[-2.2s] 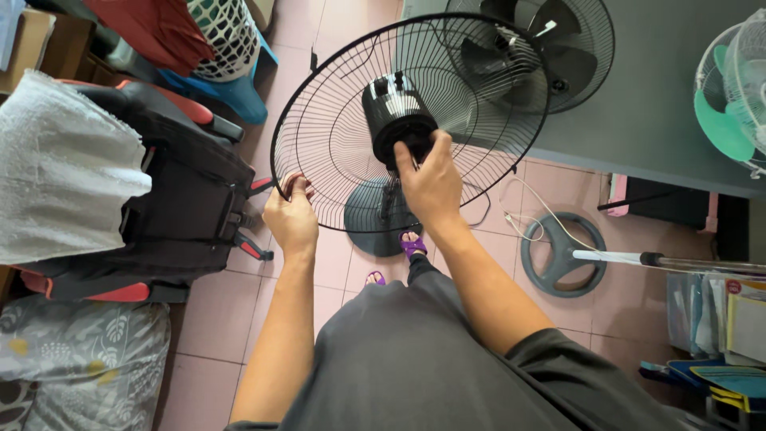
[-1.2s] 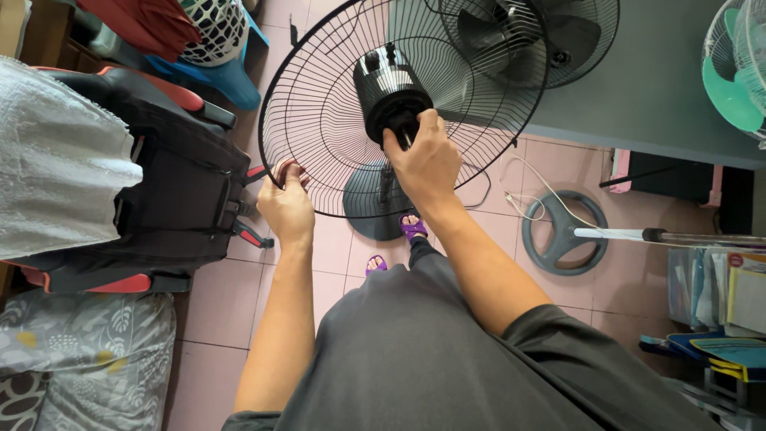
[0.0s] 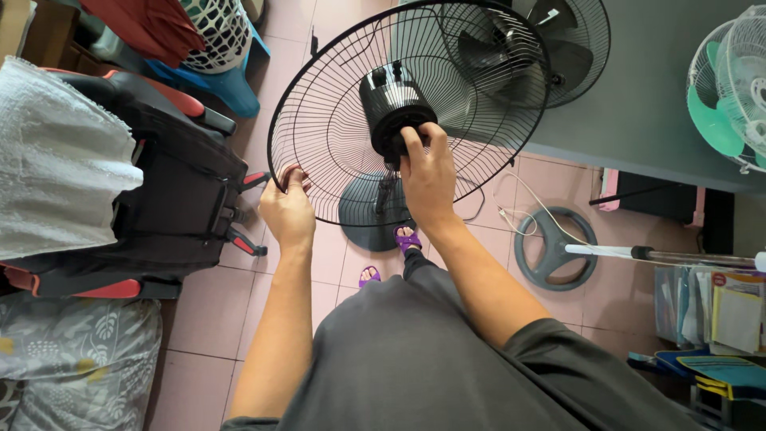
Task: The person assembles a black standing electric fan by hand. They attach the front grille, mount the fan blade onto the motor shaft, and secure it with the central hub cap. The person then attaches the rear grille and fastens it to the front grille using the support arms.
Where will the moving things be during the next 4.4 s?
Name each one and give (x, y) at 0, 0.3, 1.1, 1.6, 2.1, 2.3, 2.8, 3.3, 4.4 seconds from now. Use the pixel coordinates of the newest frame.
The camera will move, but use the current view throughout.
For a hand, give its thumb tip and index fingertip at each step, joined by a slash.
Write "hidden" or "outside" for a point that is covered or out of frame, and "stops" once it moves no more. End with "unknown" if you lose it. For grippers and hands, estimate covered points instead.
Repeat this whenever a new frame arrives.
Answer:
right hand: (402, 155)/(406, 129) (396, 156)/(412, 126) (392, 152)/(430, 143) (395, 152)/(414, 127) (405, 130)/(429, 143) (395, 141)/(431, 128) (409, 131)/(441, 135) (399, 152)/(436, 126) (394, 159)/(440, 128)

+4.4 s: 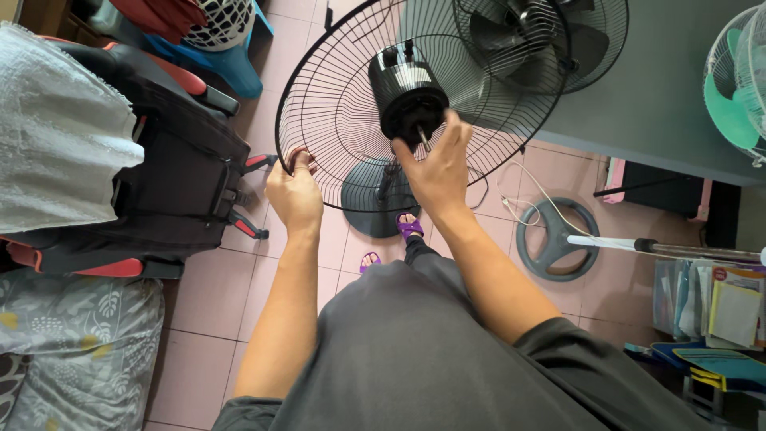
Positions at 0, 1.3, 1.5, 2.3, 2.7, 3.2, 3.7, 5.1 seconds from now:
black grille lock nut: (419, 123) (418, 122) (418, 122) (418, 114) (414, 111) (415, 109) (412, 114) (415, 107)
right hand: (400, 144)/(447, 112) (411, 137)/(437, 127) (408, 134)/(425, 106) (402, 122)/(432, 113) (398, 118)/(436, 96) (405, 106)/(433, 115) (428, 101)/(410, 117) (405, 107)/(431, 110)

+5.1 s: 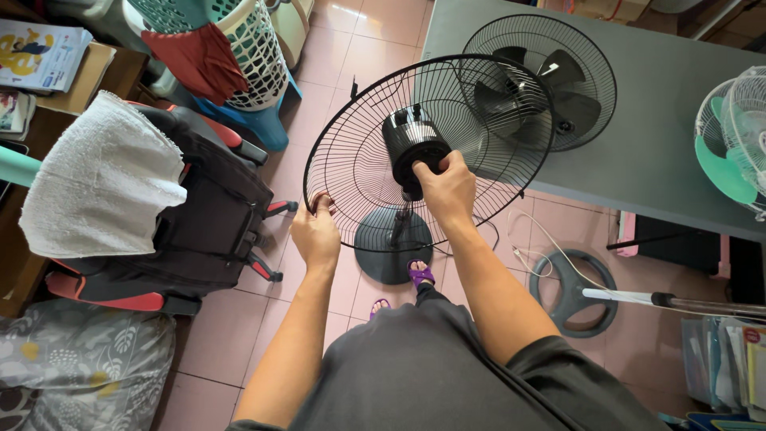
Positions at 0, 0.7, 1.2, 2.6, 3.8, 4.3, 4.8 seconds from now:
black five-blade fan propeller: (535, 92) (535, 92) (535, 92) (535, 92) (660, 5) outside outside
black grille lock nut: (426, 165) (433, 169) (439, 176) stops
left hand: (325, 197)/(324, 194) (328, 196)/(315, 189) (327, 227)/(308, 211) (619, 190)/(611, 183) (579, 121)/(572, 124) (623, 72)/(614, 69) (765, 79)/outside
right hand: (417, 164)/(440, 168) (422, 165)/(448, 169) (483, 195)/(477, 204) (612, 141)/(613, 142) (604, 99)/(606, 104) (646, 77)/(650, 88) (738, 20)/outside

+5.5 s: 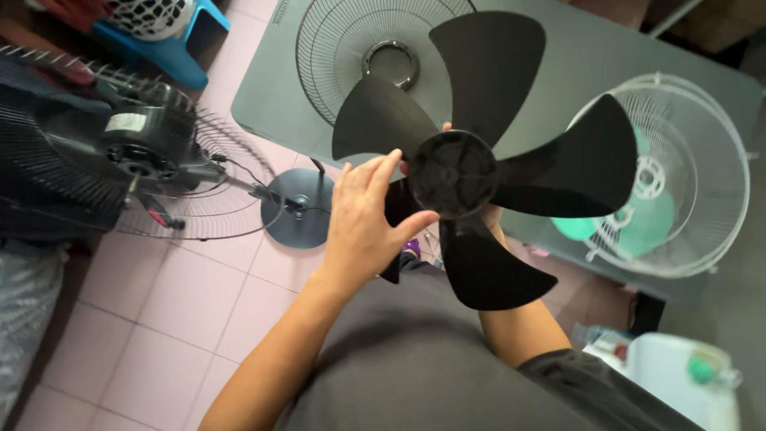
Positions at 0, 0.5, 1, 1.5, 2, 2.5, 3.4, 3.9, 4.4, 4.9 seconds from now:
black five-blade fan propeller: (452, 174) (403, 231) (354, 228) (352, 231) (306, 217) (230, 235) (220, 261) (220, 258) (224, 257) (264, 242)
left hand: (434, 215)/(394, 151) (377, 280)/(343, 219) (345, 267)/(317, 228) (356, 277)/(319, 229) (275, 292)/(284, 249) (245, 277)/(238, 271) (203, 290)/(193, 281) (198, 286)/(187, 273) (202, 282)/(191, 270) (234, 268)/(236, 242)
right hand: (504, 175)/(461, 133) (443, 218)/(402, 177) (409, 210)/(368, 193) (403, 212)/(357, 188) (328, 218)/(328, 193) (252, 233)/(254, 204) (294, 144)/(295, 161) (302, 153)/(296, 165) (316, 165)/(314, 171) (370, 205)/(370, 201)

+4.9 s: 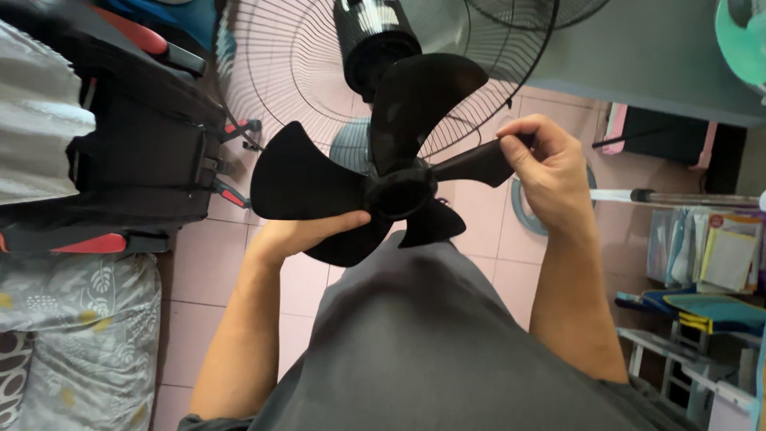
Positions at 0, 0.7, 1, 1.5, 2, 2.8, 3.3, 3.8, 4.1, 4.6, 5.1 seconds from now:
black five-blade fan propeller: (399, 189) (320, 152) (307, 163) (338, 149) (361, 133) (368, 120) (360, 96) (364, 84) (359, 89) (364, 90) (407, 46)
left hand: (366, 220)/(359, 196) (381, 187)/(294, 173) (359, 177)/(273, 159) (378, 162)/(310, 136) (381, 157)/(294, 151) (381, 149)/(314, 142) (390, 130)/(310, 132) (398, 100)/(308, 109) (400, 92)/(310, 107) (404, 88)/(308, 108) (418, 127)/(343, 115)
right hand: (502, 139)/(501, 135) (442, 139)/(440, 129) (410, 188)/(402, 175) (440, 108)/(428, 107) (370, 91)/(364, 102) (385, 106)/(377, 115) (453, 40)/(428, 65) outside outside outside outside

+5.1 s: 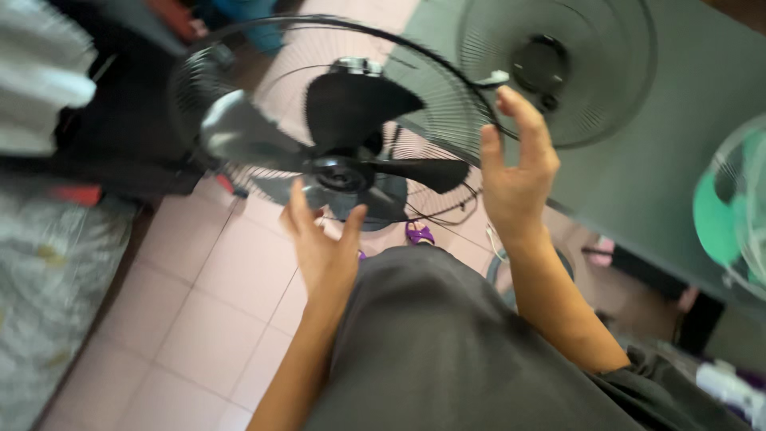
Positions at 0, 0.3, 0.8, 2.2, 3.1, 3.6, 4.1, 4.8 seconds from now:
black five-blade fan propeller: (341, 171) (341, 171) (341, 171) (341, 171) (341, 171) (341, 171) (341, 171) (363, 168)
small black hub cap: (547, 103) (547, 103) (547, 103) (592, 213) (426, 255) (405, 248) (376, 250) (362, 202)
left hand: (364, 212)/(299, 181) (421, 226)/(422, 210) (566, 214)/(568, 200) (518, 218)/(519, 214) (410, 244)/(416, 235) (410, 251)/(392, 224) (393, 238)/(378, 221) (307, 159)/(306, 143)
right hand: (486, 127)/(506, 91) (541, 184)/(555, 164) (590, 201)/(587, 193) (552, 235)/(554, 205) (412, 263)/(427, 237) (402, 258)/(400, 228) (389, 252)/(379, 228) (363, 199)/(377, 180)

